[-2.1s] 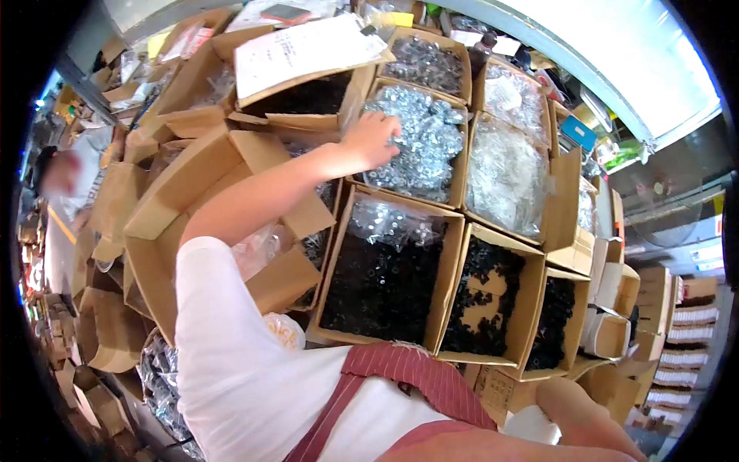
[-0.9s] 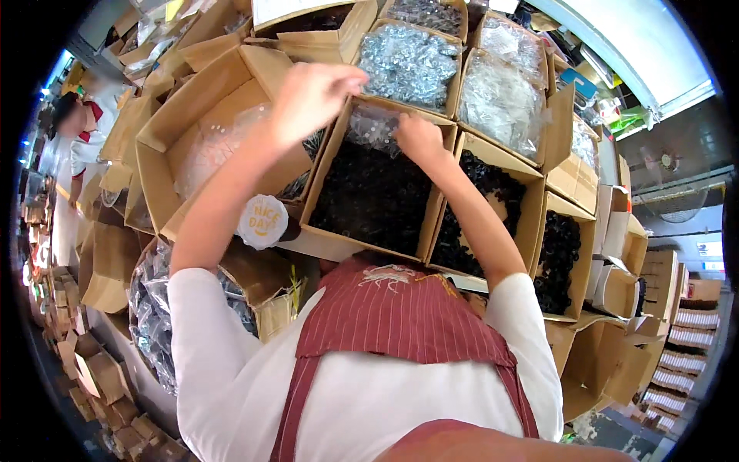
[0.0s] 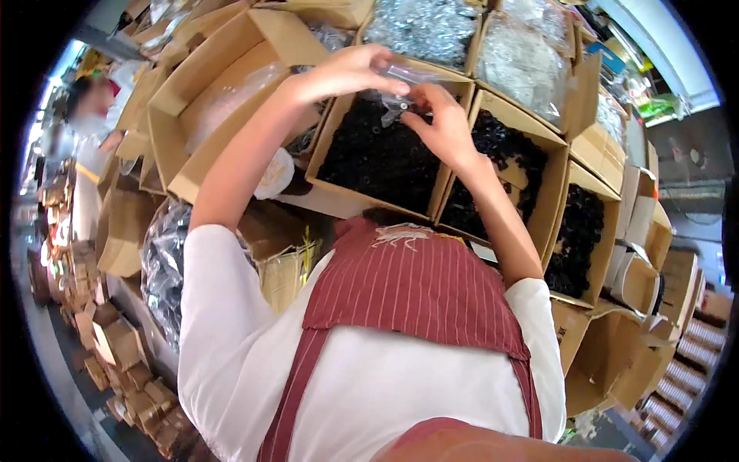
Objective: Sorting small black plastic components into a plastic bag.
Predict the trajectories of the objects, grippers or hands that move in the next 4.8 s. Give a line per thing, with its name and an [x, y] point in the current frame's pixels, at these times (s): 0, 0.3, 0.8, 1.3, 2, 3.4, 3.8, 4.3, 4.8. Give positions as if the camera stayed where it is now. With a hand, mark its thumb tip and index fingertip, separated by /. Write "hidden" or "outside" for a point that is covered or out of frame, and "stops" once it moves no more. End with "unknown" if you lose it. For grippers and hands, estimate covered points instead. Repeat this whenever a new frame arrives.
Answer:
clear zip bag with white number stickers: [400, 95] [394, 104] [415, 152] [437, 163] [433, 161] [498, 139] stops
left hand: [398, 85]/[385, 55] [393, 81]/[402, 66] [417, 133]/[405, 126] [448, 174]/[448, 142] [452, 154]/[457, 134] [494, 81]/[529, 93] [495, 71]/[530, 88] stops
right hand: [407, 116]/[413, 94] [408, 127]/[418, 87] [432, 179]/[431, 139] [474, 188]/[450, 164] [483, 168]/[494, 158] [468, 221]/[466, 213] [541, 179]/[512, 172] [514, 163]/[498, 169] [512, 178]/[501, 165]

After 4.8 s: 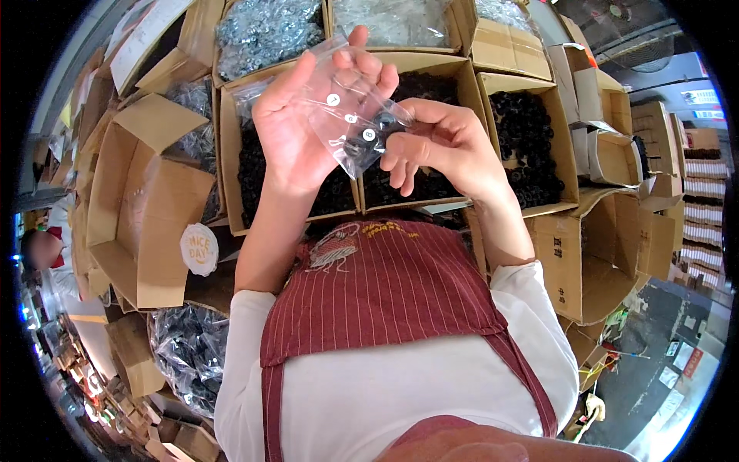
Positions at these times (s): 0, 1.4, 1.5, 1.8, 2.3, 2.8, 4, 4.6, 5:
clear zip bag with white number stickers: [352, 111] [357, 113] [358, 114] [351, 110] [354, 110] [392, 132] [358, 115] stops
handful of small black plastic parts: hidden [426, 147] [428, 141] [428, 121] [429, 117] [413, 111] hidden hidden hidden
handful of small black plastic parts: hidden hidden hidden hidden hidden hidden hidden [431, 134] [434, 119]
left hand: [303, 51]/[363, 36] [376, 102]/[375, 81] [377, 102]/[376, 81] [369, 98]/[365, 77] [376, 101]/[370, 78] [413, 152]/[419, 123] [365, 93]/[366, 77] [362, 92]/[362, 80] [375, 101]/[374, 87]
right hand: [394, 140]/[379, 132] [426, 154]/[421, 147] [430, 142]/[424, 136] [457, 128]/[418, 100] [449, 125]/[421, 93] [423, 124]/[400, 102] [394, 187]/[403, 167] [430, 119]/[422, 124] [426, 121]/[424, 118]

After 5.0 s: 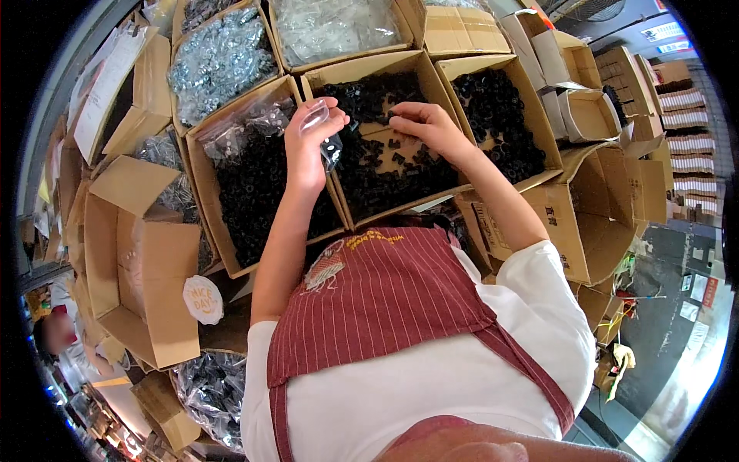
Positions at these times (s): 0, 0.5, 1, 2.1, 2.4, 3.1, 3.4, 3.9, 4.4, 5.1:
clear zip bag with white number stickers: [324, 135] [330, 136] [351, 137] [362, 142] [362, 141] [334, 145] [338, 145] [338, 148] [348, 154] [368, 148]
handful of small black plastic parts: [401, 119] [408, 135] [388, 118] [362, 129] hidden hidden hidden hidden hidden hidden
handful of small black plastic rings: hidden hidden hidden hidden hidden hidden hidden [504, 121] [474, 101] [396, 125]
left hand: [337, 116]/[334, 102] [349, 120]/[342, 104] [376, 141]/[370, 120] [389, 149]/[387, 118] [389, 150]/[384, 123] [318, 115]/[329, 93] [320, 114]/[331, 95] [329, 119]/[337, 104] [351, 131]/[357, 115] [392, 158]/[389, 134]
right hand: [393, 123]/[390, 120] [402, 107]/[384, 125] [396, 121]/[378, 107] [359, 119]/[338, 116] [349, 110]/[328, 115] [471, 80]/[469, 73] [469, 132]/[480, 115] [501, 104]/[492, 107] [489, 84]/[458, 83] [385, 139]/[377, 128]

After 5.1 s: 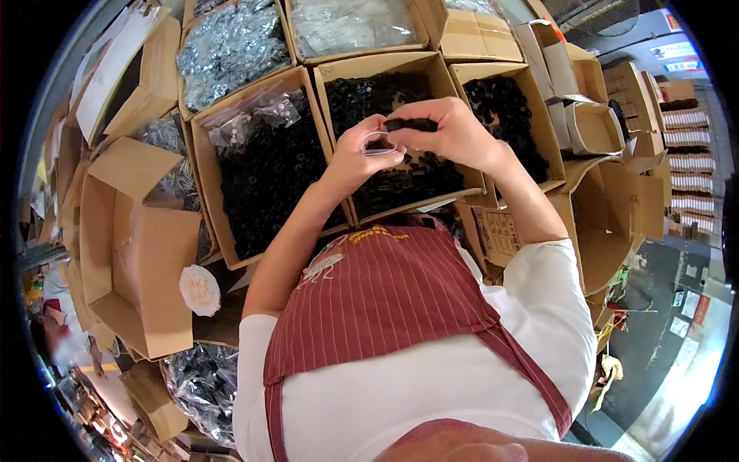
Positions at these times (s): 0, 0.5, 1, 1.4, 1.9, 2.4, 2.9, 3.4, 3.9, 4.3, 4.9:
clear zip bag with white number stickers: [379, 146] [382, 145] [381, 143] [380, 141] [380, 140] [377, 138] [379, 141] [377, 137] [382, 139] [396, 155] [477, 211]
handful of small black plastic rings: [410, 125] [405, 124] [400, 125] [396, 118] [393, 119] [389, 120] [385, 120] hidden hidden hidden hidden
left hand: [402, 157]/[400, 133] [410, 156]/[411, 127] [406, 152]/[401, 125] [404, 151]/[401, 138] [405, 151]/[402, 127] [403, 150]/[400, 120] [406, 153]/[402, 122] [396, 139]/[396, 110] [370, 119]/[368, 120] [381, 139]/[382, 138] [452, 184]/[464, 177]
right hand: [398, 138]/[390, 127] [380, 138]/[383, 128] [386, 106]/[368, 111] [373, 108]/[353, 101] [372, 104]/[353, 91] [380, 93]/[354, 86] [380, 86]/[341, 103] [398, 129]/[397, 120] [398, 125]/[402, 107] [409, 152]/[414, 146] [471, 221]/[477, 190]

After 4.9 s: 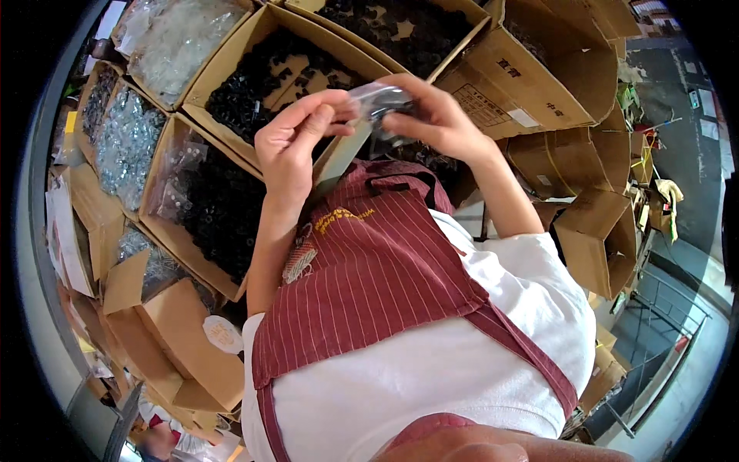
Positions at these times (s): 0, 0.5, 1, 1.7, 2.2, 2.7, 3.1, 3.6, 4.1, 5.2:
clear zip bag with white number stickers: hidden hidden hidden [172, 198] [164, 230] [164, 242] [169, 226] [176, 206] [206, 184] [206, 141]
left hand: [325, 107]/[336, 90] [202, 295]/[211, 271] [152, 298]/[150, 302] [147, 319]/[112, 328] [163, 237]/[150, 230] [146, 253]/[134, 246] [154, 231]/[137, 220] [182, 200]/[178, 221] [212, 183]/[180, 172] [222, 125]/[211, 121]
right hand: [386, 123]/[375, 89] [371, 134]/[345, 115] [228, 149]/[204, 153] [165, 191]/[159, 191] [132, 237]/[125, 226] [189, 227]/[163, 221] [181, 208]/[180, 206] [210, 168]/[182, 160] [262, 168]/[221, 198] [320, 174]/[301, 154]

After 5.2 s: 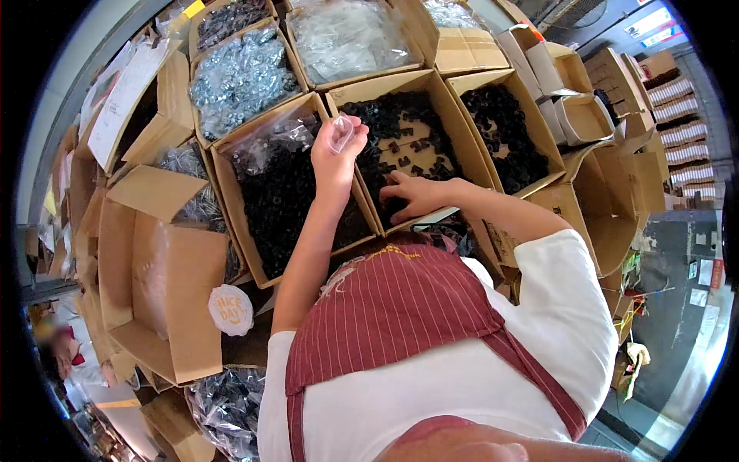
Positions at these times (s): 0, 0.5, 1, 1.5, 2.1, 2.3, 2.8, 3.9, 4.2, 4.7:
clear zip bag with white number stickers: [341, 135] [347, 136] [351, 139] [377, 150] [385, 155] [385, 156] [384, 157] [366, 145] [366, 144] [380, 154]
handful of small black plastic parts: hidden [413, 147] [417, 124] [404, 126] [413, 135] [416, 135] [420, 140] hidden hidden hidden
left hand: [363, 134]/[356, 123] [368, 134]/[364, 124] [371, 136]/[368, 124] [396, 160]/[390, 128] [406, 167]/[403, 140] [405, 168]/[404, 140] [406, 166]/[406, 142] [391, 148]/[385, 131] [389, 148]/[384, 130] [402, 166]/[399, 144]
right hand: [394, 224]/[384, 199] [417, 144]/[413, 141] [438, 123]/[408, 110] [416, 130]/[396, 112] [404, 151]/[384, 133] [410, 155]/[387, 135] [424, 159]/[388, 146] [407, 168]/[418, 156] [402, 134]/[407, 124] [367, 118]/[350, 126]

